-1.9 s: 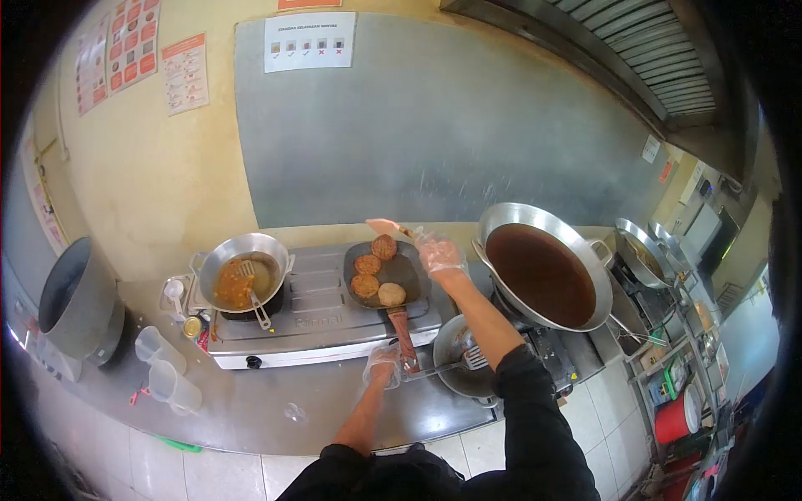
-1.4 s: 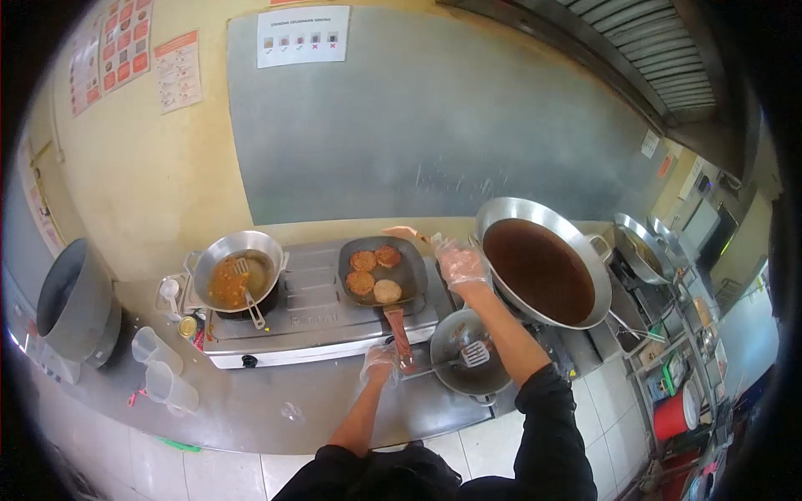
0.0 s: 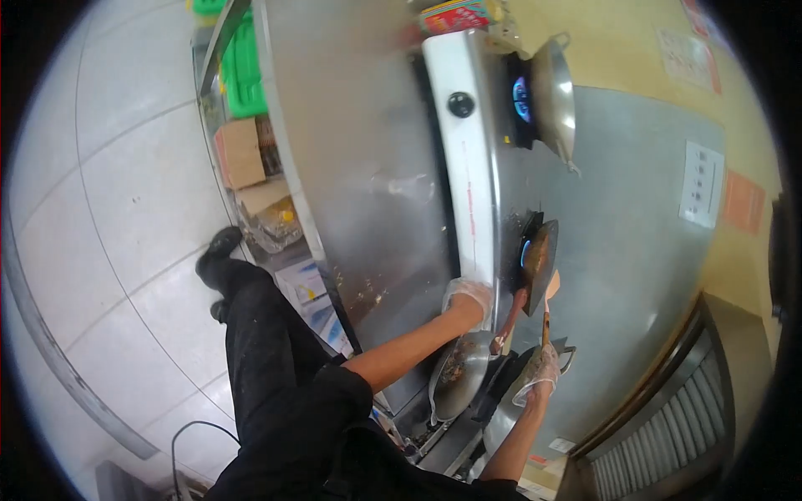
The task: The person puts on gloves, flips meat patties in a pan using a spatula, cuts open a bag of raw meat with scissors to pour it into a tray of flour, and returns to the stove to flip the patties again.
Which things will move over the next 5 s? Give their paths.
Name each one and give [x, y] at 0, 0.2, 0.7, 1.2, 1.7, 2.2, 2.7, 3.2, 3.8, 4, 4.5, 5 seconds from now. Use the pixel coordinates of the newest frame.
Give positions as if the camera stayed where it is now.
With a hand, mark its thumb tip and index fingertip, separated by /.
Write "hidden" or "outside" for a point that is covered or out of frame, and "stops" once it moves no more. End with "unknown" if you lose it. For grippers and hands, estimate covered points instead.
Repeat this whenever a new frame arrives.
orange spatula with wooden handle: [548, 313] [543, 310] [543, 305] [539, 306] [541, 305] [572, 330] [568, 343] [600, 320] [606, 330] [621, 334] [613, 329] [600, 328]
square grill pan with brown handle: [540, 268] [540, 268] [540, 268] [540, 268] [540, 268] [540, 268] [546, 273] [553, 277] [558, 279] [560, 280] [564, 282] [572, 286]
round meat patty: [528, 278] [528, 278] [528, 278] [528, 278] [528, 278] [528, 278] [528, 278] [526, 254] [528, 276] stops
left hand: [478, 302]/[477, 297] [478, 304]/[477, 298] [479, 303]/[479, 298] [477, 307]/[479, 299] [475, 304]/[475, 298] [532, 321]/[499, 321] [514, 346]/[500, 332] [515, 350]/[505, 341] [511, 349]/[504, 341] [513, 351]/[506, 341] [518, 351]/[510, 340] [520, 353]/[512, 341]
right hand: [549, 346]/[547, 342] [546, 342]/[545, 338] [546, 336]/[545, 337] [545, 336]/[543, 338] [547, 337]/[543, 338] [574, 369]/[570, 362] [572, 375]/[567, 369] [593, 358]/[586, 352] [607, 352]/[601, 349] [619, 361]/[612, 359] [611, 358]/[605, 355] [598, 361]/[590, 358]

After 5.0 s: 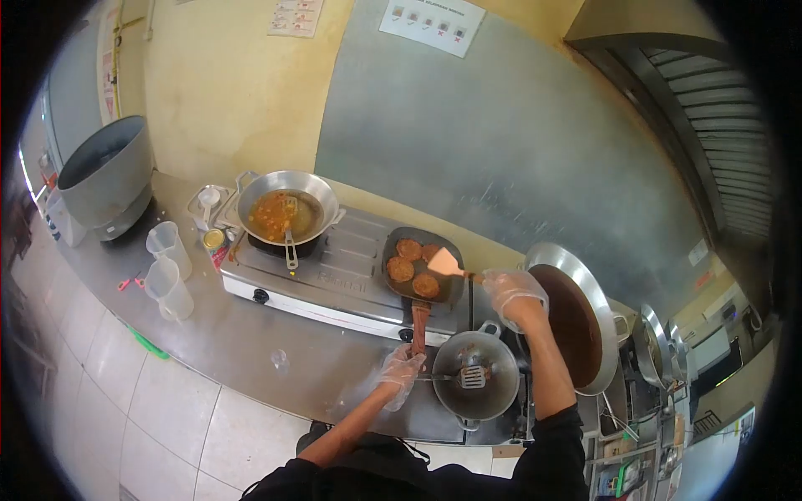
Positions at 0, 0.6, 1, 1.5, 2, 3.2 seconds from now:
orange spatula with wooden handle: [459, 269] [452, 259] [449, 277] [436, 272] [452, 289] [486, 384]
square grill pan with brown handle: [422, 267] [420, 268] [418, 266] [415, 264] [425, 268] [498, 346]
round meat patty: [431, 253] [432, 260] [425, 262] [420, 269] [428, 267] [428, 267]
left hand: [426, 356]/[422, 351] [418, 354]/[418, 352] [417, 356]/[414, 351] [412, 355]/[409, 354] [415, 360]/[411, 359] [385, 467]/[379, 461]
right hand: [492, 286]/[492, 287] [488, 276]/[484, 274] [480, 293]/[478, 293] [464, 289]/[461, 288] [472, 327]/[471, 325] [500, 439]/[516, 423]

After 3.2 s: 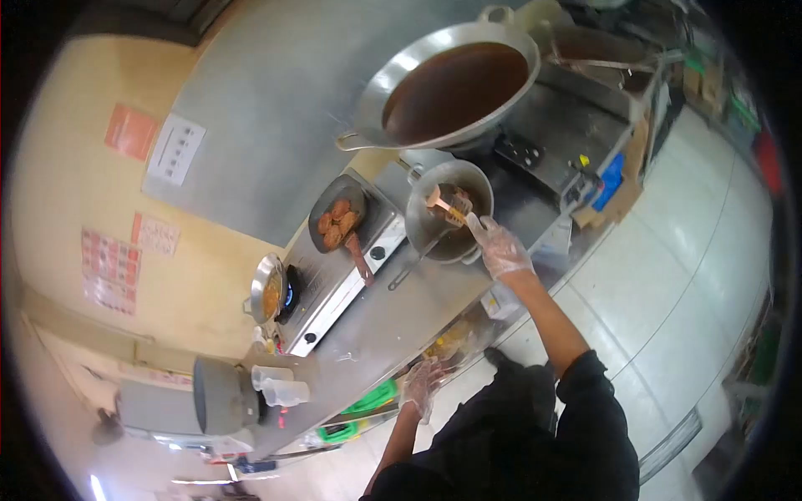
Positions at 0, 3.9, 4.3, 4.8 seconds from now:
square grill pan with brown handle: [338, 215] [314, 214] [308, 231] hidden
left hand: [426, 361]/[431, 358] [360, 250]/[353, 239] [520, 255]/[507, 223] [730, 433]/[735, 413]
right hand: [491, 242]/[478, 215] [564, 462]/[564, 461] [589, 475]/[581, 475] [744, 405]/[742, 399]

